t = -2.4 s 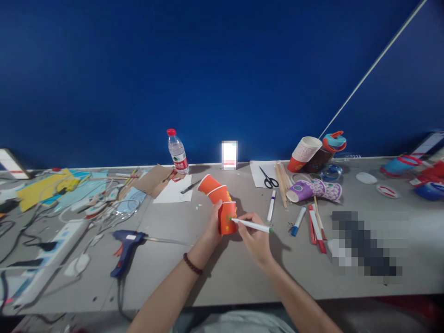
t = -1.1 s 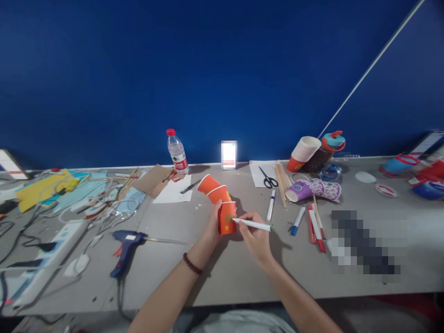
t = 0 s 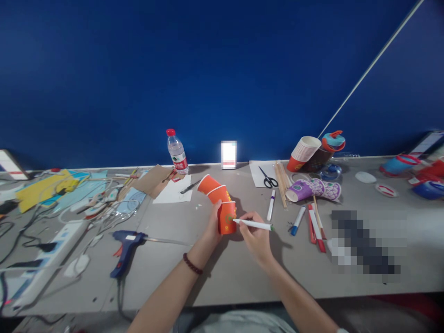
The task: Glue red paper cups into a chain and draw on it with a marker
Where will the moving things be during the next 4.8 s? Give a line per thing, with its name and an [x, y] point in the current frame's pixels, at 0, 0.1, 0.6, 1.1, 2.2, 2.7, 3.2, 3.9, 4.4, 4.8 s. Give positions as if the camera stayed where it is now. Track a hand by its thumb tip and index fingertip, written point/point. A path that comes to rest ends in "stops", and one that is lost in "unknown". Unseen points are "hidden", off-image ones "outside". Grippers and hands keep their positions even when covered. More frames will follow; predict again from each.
white marker with green end: [253, 224] [253, 224] [253, 223] [252, 224] [252, 223] [256, 221] [261, 219] [263, 223] [264, 223] [267, 219]
right hand: [241, 222]/[241, 223] [241, 222]/[241, 224] [241, 221]/[241, 223] [239, 222]/[239, 224] [239, 221]/[239, 223] [243, 217]/[244, 218] [250, 212]/[249, 212] [254, 217]/[252, 214] [256, 216]/[253, 214] [252, 212]/[253, 210]

